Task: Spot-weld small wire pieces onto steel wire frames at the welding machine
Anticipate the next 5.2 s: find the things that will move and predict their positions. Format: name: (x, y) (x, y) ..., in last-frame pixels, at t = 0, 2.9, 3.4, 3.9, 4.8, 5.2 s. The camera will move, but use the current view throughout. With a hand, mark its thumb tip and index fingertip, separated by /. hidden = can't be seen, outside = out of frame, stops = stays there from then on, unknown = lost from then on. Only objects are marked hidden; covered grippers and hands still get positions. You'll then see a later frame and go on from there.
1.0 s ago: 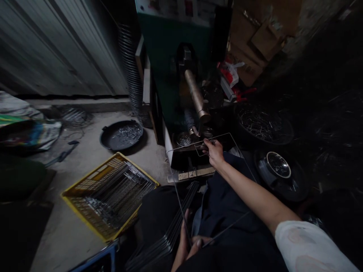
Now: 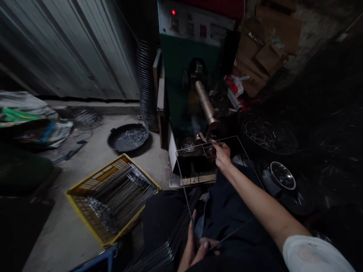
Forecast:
rectangular steel wire frame: (218, 189) hidden (211, 187) (214, 181) (220, 172) (217, 168)
small U-shaped wire piece: (210, 150) hidden (199, 151) (201, 154) (211, 140) (207, 136)
right hand: (211, 140)/(216, 143) (285, 177)/(287, 177) unknown

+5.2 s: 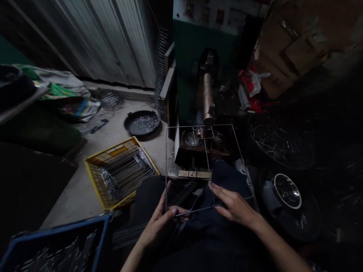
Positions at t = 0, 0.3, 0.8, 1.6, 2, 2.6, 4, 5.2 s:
rectangular steel wire frame: (208, 168) (205, 165) (202, 127) (198, 115) (200, 115) (200, 114) (206, 179) hidden
small U-shaped wire piece: (204, 133) (203, 132) (198, 105) (193, 93) (194, 93) (196, 93) hidden hidden
straight wire rod: (208, 162) (207, 161) (203, 131) (199, 117) (199, 115) (199, 111) hidden hidden
left hand: (176, 206)/(167, 187) (176, 205)/(167, 187) (176, 155)/(171, 140) (175, 139)/(169, 126) (175, 139)/(169, 126) (175, 139)/(173, 126) unknown
right hand: (219, 206)/(209, 185) (218, 205)/(209, 184) (208, 156)/(208, 142) (205, 141)/(203, 133) (205, 141)/(202, 132) (206, 140)/(205, 129) (242, 171)/(241, 176) (278, 186)/(279, 186)

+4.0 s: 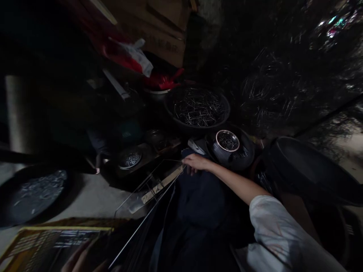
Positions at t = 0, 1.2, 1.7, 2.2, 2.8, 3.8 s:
rectangular steel wire frame: (146, 206) hidden hidden (121, 196) (75, 221) (65, 227)
right hand: (182, 161)/(183, 166) (222, 142)/(223, 141) (224, 134)/(224, 134) (129, 172)/(139, 171) (87, 187)/(106, 180) (84, 181)/(102, 177)

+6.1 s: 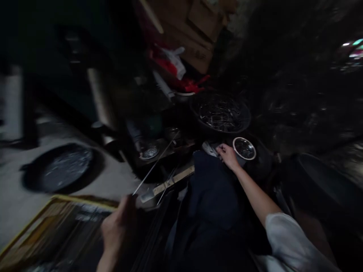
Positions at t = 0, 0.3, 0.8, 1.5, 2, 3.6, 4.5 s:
rectangular steel wire frame: hidden (155, 169) (150, 163) (145, 152) (144, 146) (122, 192) hidden
right hand: (216, 150)/(217, 151) (168, 179)/(168, 180) (139, 176)/(144, 175) (136, 170)/(142, 170) (135, 165)/(141, 164) (159, 225)/(164, 225) (167, 209)/(169, 207)

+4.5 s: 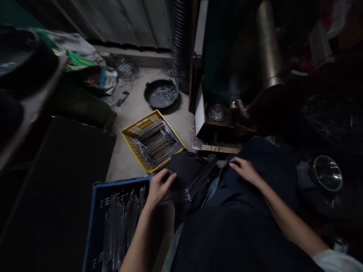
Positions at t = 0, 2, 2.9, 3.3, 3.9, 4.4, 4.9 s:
rectangular steel wire frame: hidden (249, 177) (246, 172) (245, 173) (247, 170) (247, 166) (249, 167)
small U-shaped wire piece: hidden (325, 142) (272, 143) (253, 144) (249, 134) (252, 127) (252, 123)
left hand: (176, 175)/(173, 177) (227, 190)/(214, 173) (230, 205)/(217, 178) (232, 207)/(219, 180) (231, 203)/(217, 177) (233, 203)/(220, 175) (234, 202)/(221, 173)
right hand: (231, 166)/(230, 165) (338, 149)/(334, 150) (301, 177)/(304, 179) (260, 136)/(264, 139) (256, 124)/(259, 128) (261, 114)/(264, 118) (261, 112)/(265, 115)

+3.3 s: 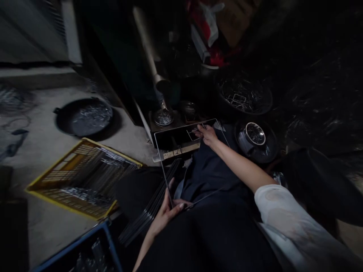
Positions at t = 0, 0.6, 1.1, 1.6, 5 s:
rectangular steel wire frame: (193, 162) (191, 160) (186, 157) (187, 156) (181, 158)
small U-shaped wire piece: (193, 134) (185, 127) (180, 120) (179, 117) (160, 121)
left hand: (184, 201)/(173, 181) (182, 198)/(171, 180) (181, 197)/(169, 177) (181, 196)/(169, 175) (176, 209)/(152, 195)
right hand: (196, 124)/(200, 126) (186, 116)/(191, 118) (181, 106)/(187, 109) (179, 104)/(186, 106) (237, 148)/(242, 146)

